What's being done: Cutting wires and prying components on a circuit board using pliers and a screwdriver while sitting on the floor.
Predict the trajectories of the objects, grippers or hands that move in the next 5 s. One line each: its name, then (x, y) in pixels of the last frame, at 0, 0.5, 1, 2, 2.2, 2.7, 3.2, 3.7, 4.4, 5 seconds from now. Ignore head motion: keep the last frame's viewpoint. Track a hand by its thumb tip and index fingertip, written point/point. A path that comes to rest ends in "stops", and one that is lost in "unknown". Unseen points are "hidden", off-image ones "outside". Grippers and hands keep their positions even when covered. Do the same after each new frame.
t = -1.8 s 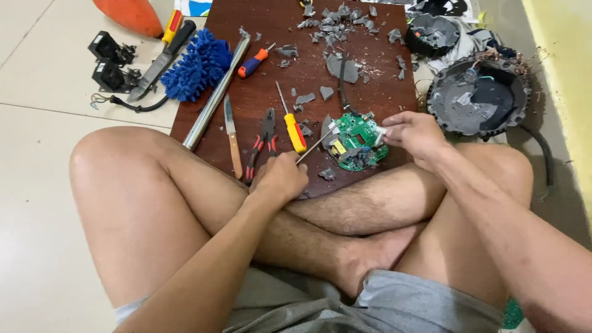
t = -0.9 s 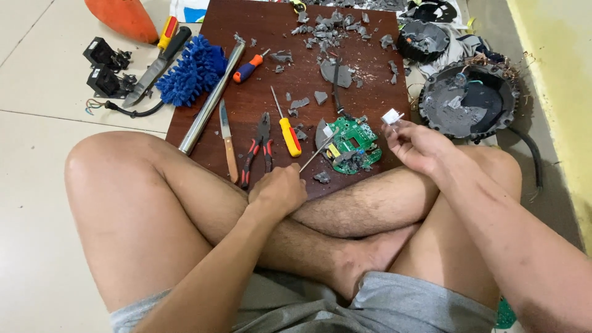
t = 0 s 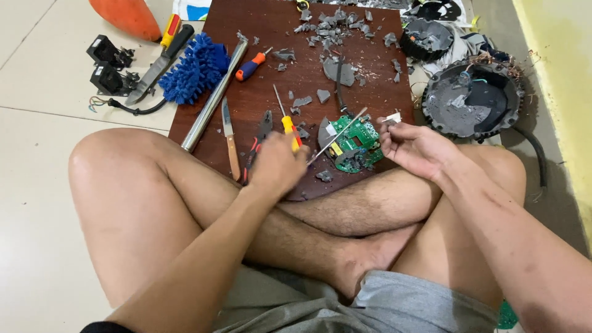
red and black pliers: (262, 139) (265, 134) (336, 156) (331, 161) (331, 161) (334, 164) (343, 147) (335, 154) stops
small white component with wires: (393, 119) (388, 124) (375, 129) (371, 128) (371, 128) (371, 129) (380, 134) (374, 129) (373, 132) (375, 135)
left hand: (304, 150)/(293, 138) (267, 151)/(255, 144) (321, 172)/(320, 164) (315, 177)/(316, 169) (315, 178)/(316, 169) (323, 181)/(320, 175) (342, 162)/(336, 155) (329, 168)/(320, 166) (326, 169)/(319, 163) (325, 170)/(320, 165)
right hand: (391, 128)/(392, 123) (383, 132)/(385, 126) (376, 136)/(373, 133) (373, 138)/(369, 133) (373, 138)/(369, 133) (377, 123)/(375, 139) (375, 137)/(376, 147) (383, 122)/(377, 138) (375, 129)/(372, 146) (376, 136)/(378, 147)

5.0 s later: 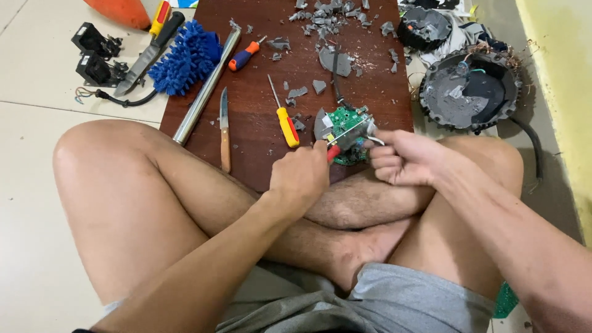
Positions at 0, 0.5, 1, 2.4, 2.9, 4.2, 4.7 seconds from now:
red and black pliers: (333, 153) (339, 153) (340, 157) (328, 157) (332, 176) (346, 184) (350, 184)
small white component with wires: (371, 130) hidden hidden (364, 129) (357, 135) (373, 128) (374, 130)
left hand: (320, 166)/(316, 161) (321, 159)/(320, 156) (327, 168)/(326, 174) (337, 170)/(328, 187) (346, 163)/(347, 179) (361, 174)/(368, 192) (355, 171)/(379, 181)
right hand: (372, 131)/(374, 142) (369, 119)/(370, 136) (363, 125)/(365, 144) (358, 132)/(359, 124) (358, 139)/(359, 135) (381, 114)/(374, 128) (383, 123)/(369, 136)

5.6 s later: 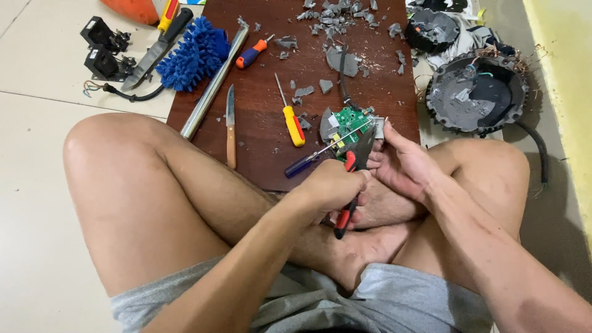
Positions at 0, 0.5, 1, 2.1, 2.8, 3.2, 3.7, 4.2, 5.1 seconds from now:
red and black pliers: (352, 174) (354, 168) (340, 162) (331, 164) (339, 187) (334, 162) (335, 189) (336, 185) (347, 183)
small white component with wires: (378, 130) (383, 133) (375, 137) (372, 147) (380, 146) (385, 147) (374, 143) (368, 147) (371, 146)
left hand: (363, 185)/(359, 187) (356, 177)/(341, 184) (328, 173)/(320, 171) (319, 176)/(314, 171) (352, 191)/(350, 202) (339, 173)/(331, 170) (346, 181)/(356, 201) (349, 172)/(351, 192) (367, 170)/(370, 188)
right hand: (386, 119)/(382, 139) (393, 118)/(393, 131) (379, 117)/(378, 132) (363, 121)/(372, 140) (363, 123)/(368, 139) (372, 116)/(381, 148) (373, 116)/(363, 135) (364, 125)/(363, 140) (374, 118)/(370, 132)

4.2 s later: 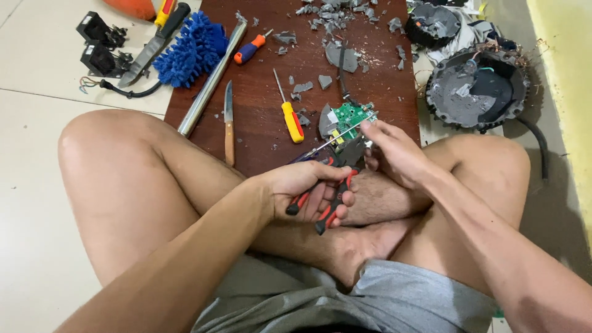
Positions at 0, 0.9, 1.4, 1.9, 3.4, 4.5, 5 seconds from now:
red and black pliers: (336, 180) (347, 179) (340, 184) (322, 186) (340, 194) (314, 160) (321, 165)
small white component with wires: (368, 142) (371, 141) (372, 141) (361, 132) (367, 142) (354, 141) (355, 142)
left hand: (349, 167)/(351, 187) (367, 165)/(370, 184) (350, 206)/(331, 217) (336, 179)/(343, 194) (336, 171)/(363, 190) (304, 184)/(294, 183) (319, 182)/(303, 185)
right hand: (364, 120)/(363, 135) (374, 112)/(370, 127) (369, 115)/(370, 129) (372, 123)/(367, 120) (381, 147)/(359, 129) (359, 119)/(353, 133) (351, 133)/(352, 139)

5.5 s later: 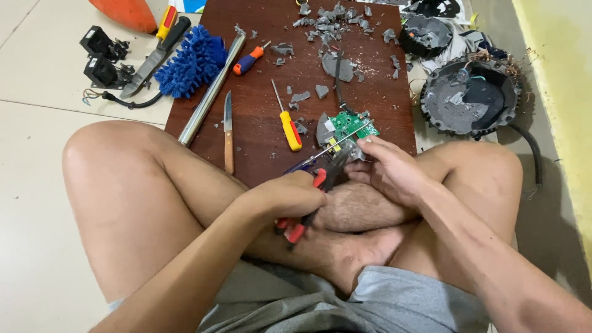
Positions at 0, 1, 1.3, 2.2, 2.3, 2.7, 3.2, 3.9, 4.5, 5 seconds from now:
red and black pliers: (318, 187) (339, 181) (333, 188) (330, 184) (339, 187) (346, 172) (335, 176) (330, 166) (313, 172) (331, 166)
small white component with wires: (356, 152) (364, 146) (363, 143) (363, 141) (369, 141) (376, 135) (376, 124) (351, 136) (379, 130) (376, 128)
left hand: (319, 199)/(308, 215) (345, 202)/(331, 206) (348, 183)/(348, 196) (341, 189)/(339, 199) (351, 198)/(348, 203) (348, 181)/(333, 186) (348, 181)/(346, 189) (324, 179)/(318, 183) (332, 186)/(324, 194) (334, 181)/(324, 180)
right hand: (361, 140)/(358, 143) (378, 114)/(357, 138) (360, 124)/(352, 120) (368, 120)/(381, 137) (374, 120)/(382, 136) (377, 111)/(383, 128) (378, 109)/(381, 148) (345, 143)/(354, 162) (390, 119)/(393, 138) (379, 119)/(386, 146)

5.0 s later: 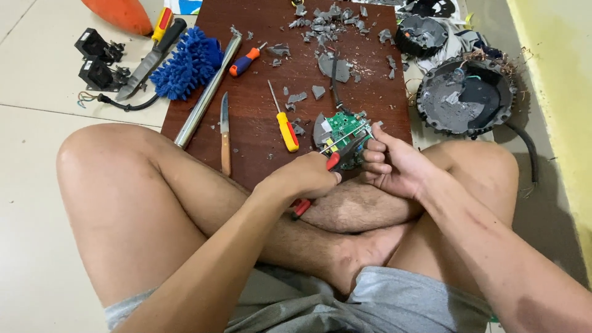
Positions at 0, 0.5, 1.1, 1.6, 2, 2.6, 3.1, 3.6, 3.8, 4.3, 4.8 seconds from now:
red and black pliers: (329, 166) (331, 173) (319, 161) (329, 167) (334, 188) (331, 188) (341, 185) (338, 192) (343, 193) (345, 192) (316, 176)
small white component with wires: (374, 129) (372, 131) (362, 138) (353, 138) (363, 137) (376, 136) (370, 142) hidden hidden hidden (376, 138)
left hand: (333, 182)/(322, 181) (338, 184)/(337, 196) (321, 174)/(311, 175) (324, 181)/(313, 180) (348, 179)/(349, 192) (357, 184)/(354, 201) (353, 172)/(360, 191) (354, 185)/(354, 201) (360, 186)/(359, 200) (363, 180)/(365, 197) (328, 186)/(322, 203)
right hand: (377, 120)/(384, 147) (373, 121)/(382, 148) (362, 129)/(367, 153) (358, 134)/(363, 152) (369, 129)/(366, 149) (373, 122)/(368, 140) (375, 138)/(352, 141) (367, 136)/(368, 160) (372, 134)/(378, 155) (368, 130)/(378, 155) (378, 130)/(362, 132)

